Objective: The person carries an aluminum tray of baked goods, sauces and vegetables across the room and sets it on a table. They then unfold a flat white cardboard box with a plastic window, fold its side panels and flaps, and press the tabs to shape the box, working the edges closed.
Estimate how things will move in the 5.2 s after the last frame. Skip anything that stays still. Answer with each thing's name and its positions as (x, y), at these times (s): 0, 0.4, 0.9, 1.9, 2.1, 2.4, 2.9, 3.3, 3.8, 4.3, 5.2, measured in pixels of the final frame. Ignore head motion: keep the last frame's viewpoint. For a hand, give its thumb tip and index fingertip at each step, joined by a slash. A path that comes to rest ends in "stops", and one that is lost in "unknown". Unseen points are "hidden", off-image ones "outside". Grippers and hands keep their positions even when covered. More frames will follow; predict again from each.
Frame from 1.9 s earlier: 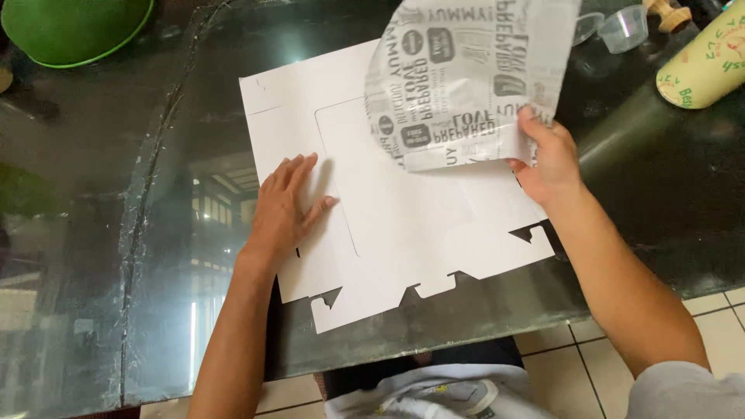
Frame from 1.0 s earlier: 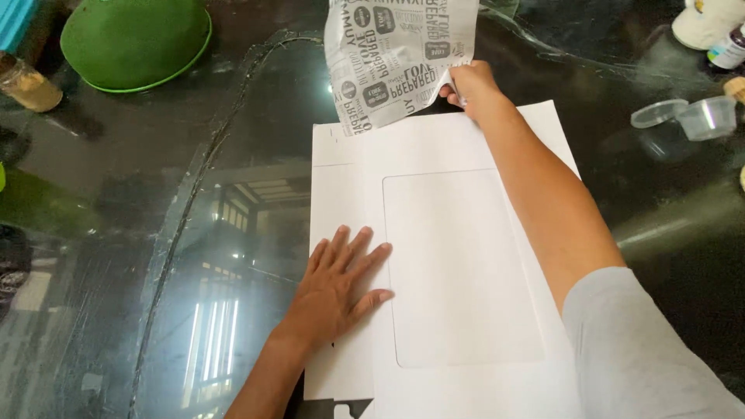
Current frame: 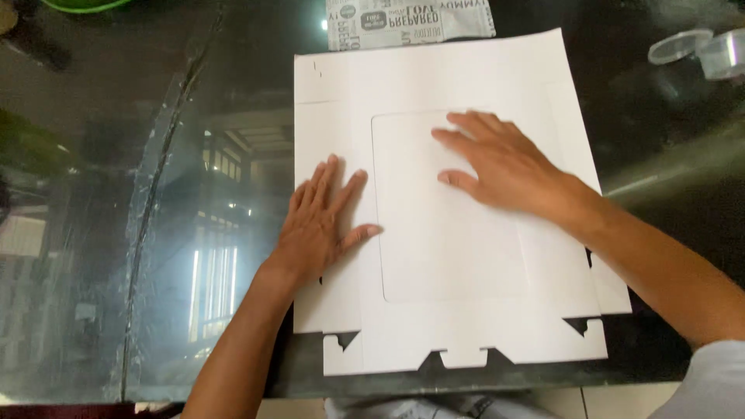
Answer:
white cardboard box with plastic window: (452, 207) (447, 234) (473, 267) (460, 259) (411, 229) (354, 226) (330, 237) (326, 245) (328, 240) (328, 250) (332, 250)
left hand: (378, 230)/(360, 173) (368, 244)/(355, 193) (293, 237)/(293, 201) (334, 183)/(322, 177) (171, 158)/(173, 156) (89, 190)/(91, 173) (68, 323)/outside (430, 256)/(431, 201) (445, 250)/(445, 191) (442, 242)/(438, 184) (395, 184)/(397, 150)
right hand: (443, 178)/(438, 131) (444, 366)/(451, 283) (470, 391)/(432, 360) unknown

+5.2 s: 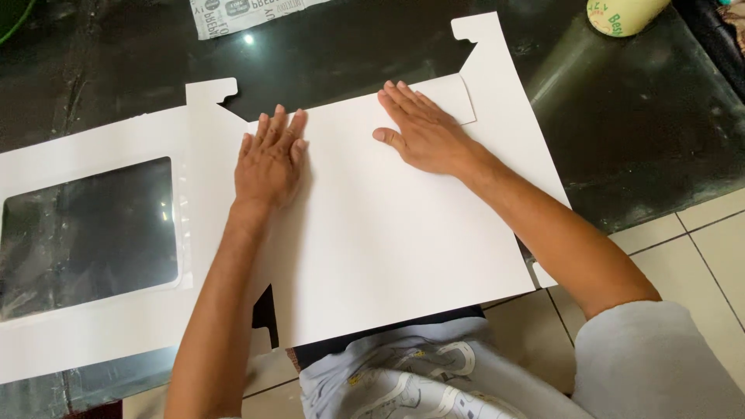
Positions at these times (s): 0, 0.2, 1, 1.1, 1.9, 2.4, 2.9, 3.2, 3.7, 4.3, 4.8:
white cardboard box with plastic window: (256, 209) (260, 205) (231, 207) (231, 208) (229, 206) (227, 193) (254, 209) (256, 211) (246, 208) (254, 210) (257, 216)
left hand: (302, 141)/(299, 112) (302, 144)/(295, 115) (416, 129)/(399, 91) (417, 128)/(398, 91) (415, 126)/(397, 89) (358, 248)/(337, 176) (305, 345)/(320, 264) (279, 341)/(309, 282) (296, 276)/(260, 234) (342, 292)/(365, 251) (383, 284)/(388, 253)
right hand: (376, 131)/(383, 91) (416, 117)/(428, 79) (421, 17)/(434, 10) (418, 5)/(437, 14) (438, 100)/(434, 67) (417, 168)/(409, 117) (504, 274)/(450, 244) (521, 259)/(479, 245) (486, 235)/(484, 219) (434, 288)/(417, 255) (449, 321)/(429, 254)

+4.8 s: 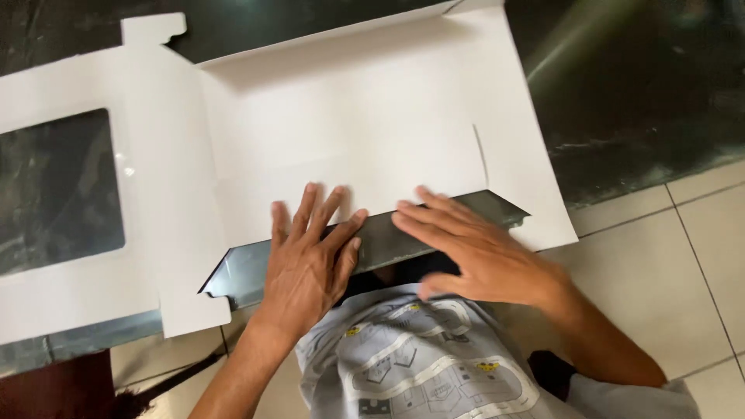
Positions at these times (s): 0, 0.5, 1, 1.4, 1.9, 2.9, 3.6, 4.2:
white cardboard box with plastic window: (212, 161) (199, 161) (195, 165) (204, 153) (167, 141) (253, 158) (258, 150) (264, 150)
left hand: (355, 241)/(362, 208) (383, 228)/(397, 187) (385, 237)/(396, 192) (396, 253)/(399, 202) (219, 297)/(155, 242) (248, 243)/(219, 202) (206, 103)/(160, 57) (193, 74)/(190, 53)
right hand: (422, 281)/(406, 211) (520, 205)/(517, 178) (492, 173)/(500, 156) (476, 180)/(500, 165) (329, 237)/(304, 180) (406, 240)/(388, 193) (295, 288)/(269, 239) (294, 279)/(271, 234)

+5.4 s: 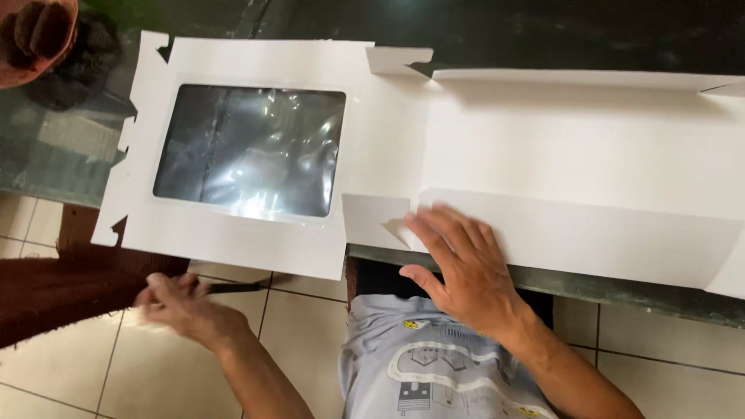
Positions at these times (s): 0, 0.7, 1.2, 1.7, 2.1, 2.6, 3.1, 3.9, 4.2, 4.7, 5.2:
white cardboard box with plastic window: (419, 161) (448, 159) (436, 154) (440, 153) (441, 143) (403, 135) (374, 132) (417, 137) (403, 137) (407, 133) (425, 140)
left hand: (166, 267)/(163, 261) (245, 261)/(212, 218) (216, 240)/(236, 213) (229, 201)/(230, 189) (254, 181)/(246, 169) (269, 212)/(271, 188) (267, 218)/(266, 193) (255, 234)/(257, 200) (175, 223)/(180, 192) (181, 163)/(166, 117) (200, 88)/(204, 42)
right hand: (402, 275)/(406, 220) (329, 299)/(330, 265) (320, 254)/(315, 223) (328, 204)/(327, 192) (338, 208)/(333, 197) (325, 251)/(313, 210) (346, 251)/(343, 220) (302, 260)/(294, 210) (298, 259)/(291, 209) (294, 258)/(288, 207) (290, 260)/(284, 210)

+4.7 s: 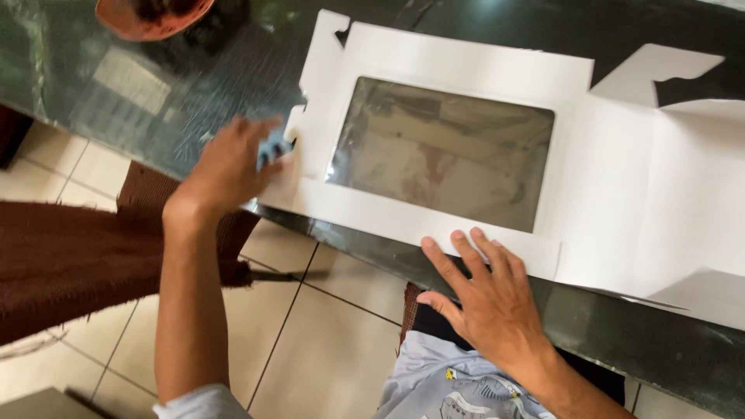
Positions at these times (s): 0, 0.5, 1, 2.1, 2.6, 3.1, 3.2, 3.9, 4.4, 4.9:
white cardboard box with plastic window: (611, 180) (615, 187) (625, 188) (615, 185) (591, 182) (599, 186) (606, 186) (605, 182) (637, 212) (587, 201)
left hand: (287, 164)/(282, 110) (303, 76)/(317, 25) (331, 95)/(321, 61) (416, 77)/(422, 39) (408, 84)/(414, 52) (383, 77)/(391, 59) (384, 89)/(396, 69) (403, 125)/(415, 88) (404, 112)/(411, 65) (660, 386)/(713, 312)
right hand: (421, 300)/(428, 241) (420, 303)/(426, 246) (424, 301)/(432, 244) (454, 321)/(456, 259) (485, 85)/(483, 49) (484, 89)/(480, 80) (494, 97)/(485, 89) (438, 129)/(443, 85) (622, 138)/(598, 99) outside

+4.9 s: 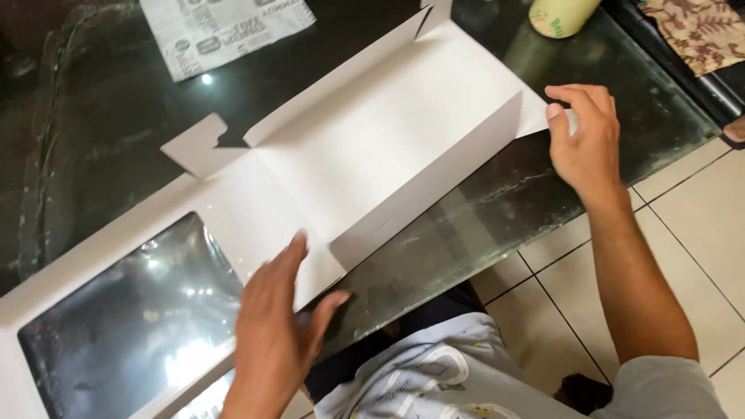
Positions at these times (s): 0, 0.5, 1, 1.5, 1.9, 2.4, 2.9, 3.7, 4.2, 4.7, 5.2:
white cardboard box with plastic window: (285, 204) (258, 233) (254, 239) (284, 232) (268, 230) (270, 230) (269, 235) (258, 239) (274, 226) (267, 231) (262, 228)
left hand: (339, 299)/(297, 242) (238, 308)/(242, 305) (443, 236)/(438, 170) (495, 260)/(495, 238) (443, 216)/(442, 132) (439, 217)/(443, 123) (439, 215)/(432, 118) (305, 208)/(304, 168) (245, 273)/(245, 228) (173, 332)/(185, 330) outside/(192, 371)
right hand: (554, 108)/(551, 93) (612, 118)/(582, 109) (578, 132)/(556, 132) (584, 97)/(524, 112) (533, 72)/(489, 93) (505, 45)/(434, 63) (483, 42)/(419, 68) (488, 68)/(476, 79) unknown

